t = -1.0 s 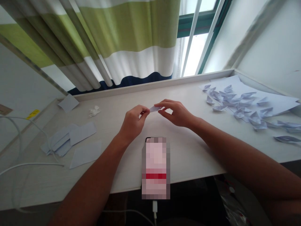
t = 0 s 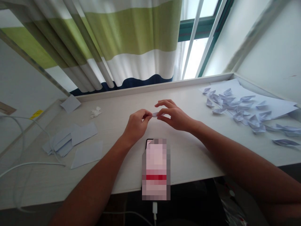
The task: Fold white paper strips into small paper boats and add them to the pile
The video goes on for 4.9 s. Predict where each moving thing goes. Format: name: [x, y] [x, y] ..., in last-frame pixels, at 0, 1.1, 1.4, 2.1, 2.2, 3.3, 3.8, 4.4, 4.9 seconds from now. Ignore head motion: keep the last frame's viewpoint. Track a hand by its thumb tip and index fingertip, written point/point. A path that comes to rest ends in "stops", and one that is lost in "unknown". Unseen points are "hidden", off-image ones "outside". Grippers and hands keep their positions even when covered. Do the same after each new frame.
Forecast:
small white paper boat: [155, 114] [246, 105] [257, 124] hidden hidden [244, 129] stops
small white paper sheet: [87, 154] [87, 154] [87, 154] [87, 154] [87, 154] [91, 130] [158, 111] [162, 115] [159, 108]
left hand: [150, 116]/[153, 117] [240, 108]/[242, 107] [253, 126]/[256, 124] [182, 110]/[178, 111] [151, 119]/[150, 122] [89, 132]/[89, 128] [158, 109]/[152, 113] [161, 113]/[155, 118] [157, 109]/[153, 108]
right hand: [157, 118]/[157, 119] [261, 104]/[269, 114] [272, 122]/[280, 133] [235, 106]/[237, 115] [194, 109]/[192, 110] [95, 126]/[94, 127] [159, 109]/[164, 112] [165, 113]/[165, 116] [158, 112]/[160, 109]

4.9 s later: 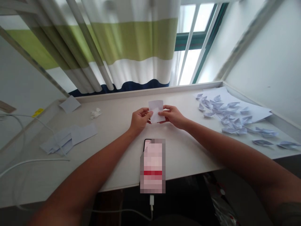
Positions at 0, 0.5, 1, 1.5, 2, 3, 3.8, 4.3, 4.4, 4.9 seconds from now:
small white paper sheet: [157, 111] [157, 116] [158, 116] [157, 116] [159, 118] [158, 116] [157, 116] [157, 119] [158, 119] [159, 116]
left hand: [155, 112]/[151, 111] [150, 113]/[152, 114] [155, 114]/[153, 110] [155, 114]/[154, 120] [156, 117]/[155, 121] [157, 115]/[154, 120] [157, 116]/[153, 118] [154, 116]/[154, 117] [156, 117]/[154, 117] [158, 118]/[156, 114]
right hand: [156, 115]/[158, 111] [161, 112]/[160, 113] [158, 118]/[161, 117] [159, 114]/[160, 117] [158, 113]/[160, 119] [157, 113]/[161, 123] [158, 113]/[158, 119] stops

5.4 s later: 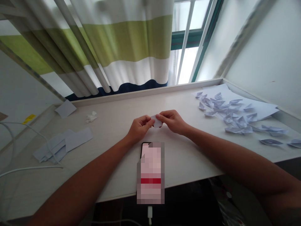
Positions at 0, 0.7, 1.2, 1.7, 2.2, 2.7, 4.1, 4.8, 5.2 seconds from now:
left hand: [157, 121]/[154, 125] [156, 119]/[154, 122] [152, 117]/[153, 119] [154, 119]/[153, 119] [157, 122]/[155, 119] [155, 119]/[153, 117] [155, 118]/[153, 119] [155, 118]/[152, 120] [157, 124]/[153, 126]
right hand: [155, 115]/[159, 124] [155, 116]/[156, 122] [156, 118]/[153, 119] [154, 120]/[153, 119] [153, 121]/[155, 124] [155, 122]/[152, 123] [153, 119]/[154, 122] [156, 114]/[156, 118] [154, 123]/[154, 120]

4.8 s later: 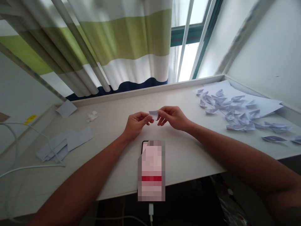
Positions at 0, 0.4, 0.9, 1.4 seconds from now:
small white paper sheet: [154, 115] [153, 122] [151, 117] [150, 115]
left hand: [154, 116]/[152, 118] [157, 122]/[153, 124] [156, 117]/[154, 118] [155, 115]/[149, 114]
right hand: [156, 112]/[156, 117] [154, 121]/[154, 118] [154, 115]/[152, 111] [155, 115]/[152, 114]

